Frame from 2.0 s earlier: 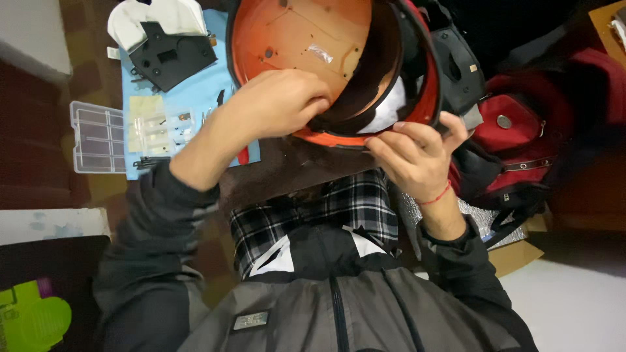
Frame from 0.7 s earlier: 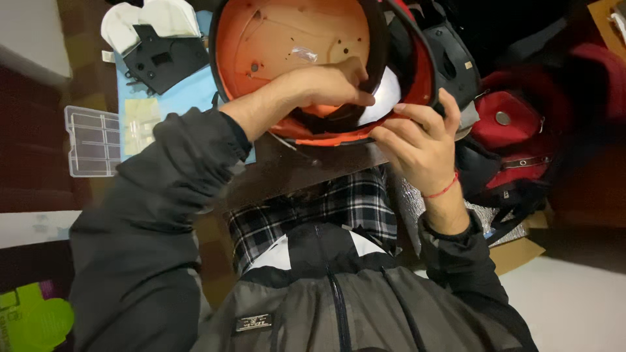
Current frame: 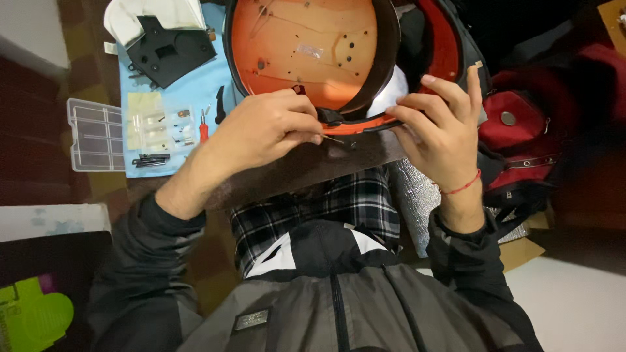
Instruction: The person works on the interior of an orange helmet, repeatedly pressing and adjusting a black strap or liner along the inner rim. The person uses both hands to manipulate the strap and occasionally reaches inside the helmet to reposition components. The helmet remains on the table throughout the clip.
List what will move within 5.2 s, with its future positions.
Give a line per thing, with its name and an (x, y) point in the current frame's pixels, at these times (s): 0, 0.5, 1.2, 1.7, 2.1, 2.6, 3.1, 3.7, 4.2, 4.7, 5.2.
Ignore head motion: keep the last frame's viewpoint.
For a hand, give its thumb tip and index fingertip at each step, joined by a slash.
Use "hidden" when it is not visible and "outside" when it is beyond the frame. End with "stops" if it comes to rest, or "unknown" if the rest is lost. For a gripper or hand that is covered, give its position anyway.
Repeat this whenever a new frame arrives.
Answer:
orange helmet shell: (340, 53) (321, 47) (332, 53) (328, 53) (329, 53) (327, 52) (331, 55) (332, 55) (333, 55) (330, 57) (323, 53)
thin cable with black slider: (335, 140) (344, 129) (343, 133) (335, 133) (335, 133) (333, 134) (335, 139) (339, 138) (341, 136) (325, 145) (309, 148)
left hand: (315, 136)/(318, 139) (327, 123)/(332, 119) (328, 124)/(329, 132) (322, 118)/(330, 129) (321, 118)/(331, 128) (331, 129)/(331, 126) (331, 130)/(325, 132) (330, 128)/(324, 134) (332, 131)/(326, 133) (324, 141)/(322, 139) (330, 91)/(339, 90)
right hand: (395, 114)/(391, 110) (356, 136)/(370, 130) (353, 142)/(357, 129) (341, 141)/(347, 128) (337, 141)/(345, 127) (341, 137)/(349, 120) (341, 134)/(353, 129) (357, 134)/(367, 125) (357, 136)/(368, 126) (381, 128)/(388, 115) (372, 139)/(374, 127)

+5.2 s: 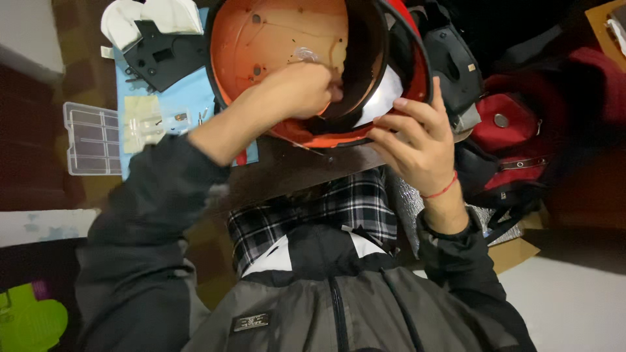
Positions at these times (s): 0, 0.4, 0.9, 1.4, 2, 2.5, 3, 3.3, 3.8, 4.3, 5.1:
thin cable with black slider: (308, 150) (308, 150) (308, 150) (308, 150) (308, 150) (308, 150) (281, 161) (291, 164) (323, 128) (337, 125) (340, 134)
left hand: (328, 94)/(337, 93) (382, 80)/(355, 65) (398, 70)/(380, 74) (363, 89)/(348, 66) (247, 77)/(256, 71) (236, 92)/(238, 96) (229, 98)/(238, 114) (263, 127)/(252, 125) (288, 123)/(292, 123) (299, 125)/(307, 120) (329, 130)/(321, 133)
right hand: (370, 141)/(372, 129) (372, 142)/(376, 130) (370, 140)/(376, 129) (377, 136)/(380, 127) (373, 132)/(378, 124) (377, 121)/(385, 119) (377, 122)/(387, 117) (379, 120)/(388, 116) (380, 117)/(389, 117) (362, 130)/(371, 122) (353, 141)/(358, 125)

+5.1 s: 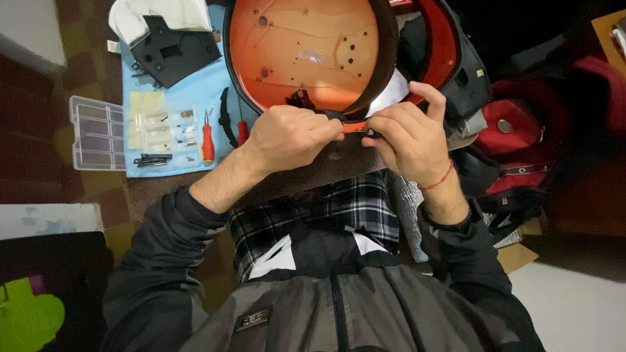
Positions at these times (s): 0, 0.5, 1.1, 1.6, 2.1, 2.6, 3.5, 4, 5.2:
left hand: (339, 129)/(330, 132) (336, 129)/(335, 131) (336, 130)/(335, 132) (336, 129)/(335, 133) (332, 130)/(333, 134) (327, 128)/(335, 132) (330, 129)/(338, 130) (329, 123)/(333, 130) (327, 129)/(338, 128)
right hand: (364, 141)/(368, 125) (366, 139)/(371, 125) (364, 136)/(371, 121) (358, 140)/(365, 129) (347, 142)/(355, 132) (347, 143)/(357, 130) (364, 141)/(369, 131) (363, 139)/(369, 127) (349, 139)/(359, 131)

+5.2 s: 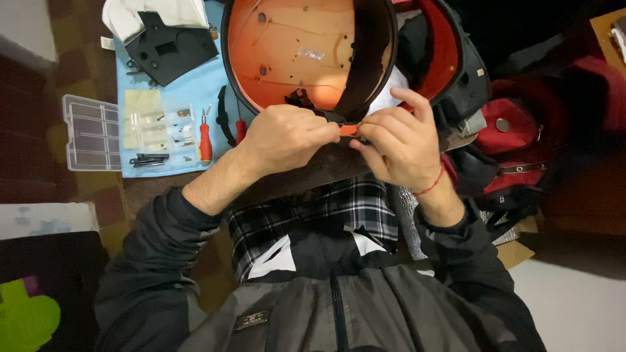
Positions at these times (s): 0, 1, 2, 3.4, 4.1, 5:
thin cable with black slider: (351, 137) (354, 147) (319, 155) stops
left hand: (326, 129)/(337, 128) (337, 145)/(330, 146) (379, 77)/(357, 53) (349, 48)/(337, 11) (311, 1)/outside outside
right hand: (349, 140)/(359, 132) (373, 137)/(379, 131) (359, 143)/(370, 136) (361, 133)/(374, 126) stops

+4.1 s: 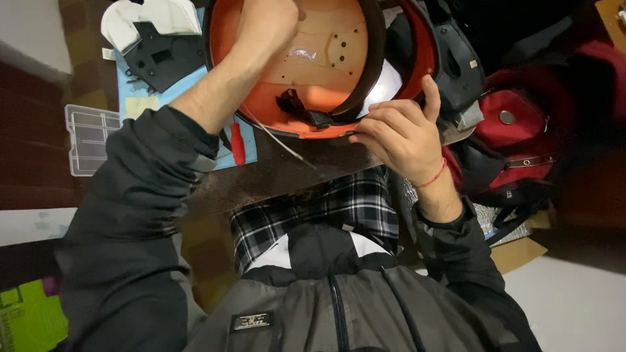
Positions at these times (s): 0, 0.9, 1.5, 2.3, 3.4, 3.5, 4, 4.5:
thin cable with black slider: (293, 154) (293, 154) (293, 154) (293, 154) (328, 146) (333, 136) (341, 131) (333, 138)
left hand: (294, 3)/outside outside outside (381, 95)/(374, 67) (306, 149)/(319, 142) (310, 139)/(311, 133) (327, 130)/(325, 127) (310, 126)/(311, 124)
right hand: (349, 134)/(358, 124) (346, 136)/(360, 129) (347, 134)/(358, 128) (350, 140)/(358, 132) (362, 135)/(374, 129) (364, 134)/(370, 129) (360, 138)/(360, 131) (359, 143)/(359, 126)

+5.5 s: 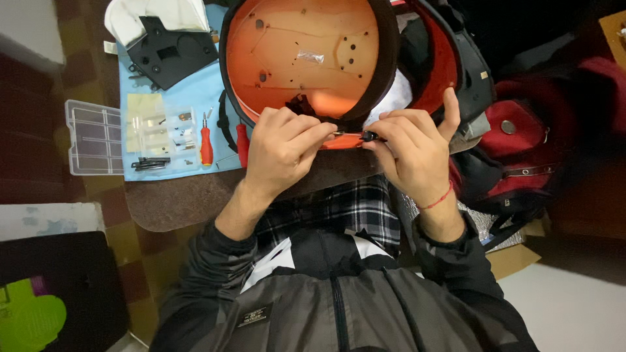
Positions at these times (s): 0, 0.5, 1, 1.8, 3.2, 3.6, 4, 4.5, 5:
thin cable with black slider: (352, 135) (348, 137) (344, 146) (340, 145) (343, 148) stops
left hand: (333, 133)/(332, 129) (325, 136)/(326, 136) (325, 141)/(324, 140) (327, 138)/(331, 135) (337, 142)/(331, 139) (334, 142)/(330, 136) (333, 142)/(328, 138) stops
right hand: (362, 138)/(369, 127) (358, 139)/(364, 131) (353, 148)/(359, 136) (345, 150)/(350, 137) (341, 154)/(350, 141) (347, 153)/(355, 139) (348, 154)/(356, 140) (353, 153)/(360, 140) (352, 158)/(358, 141)

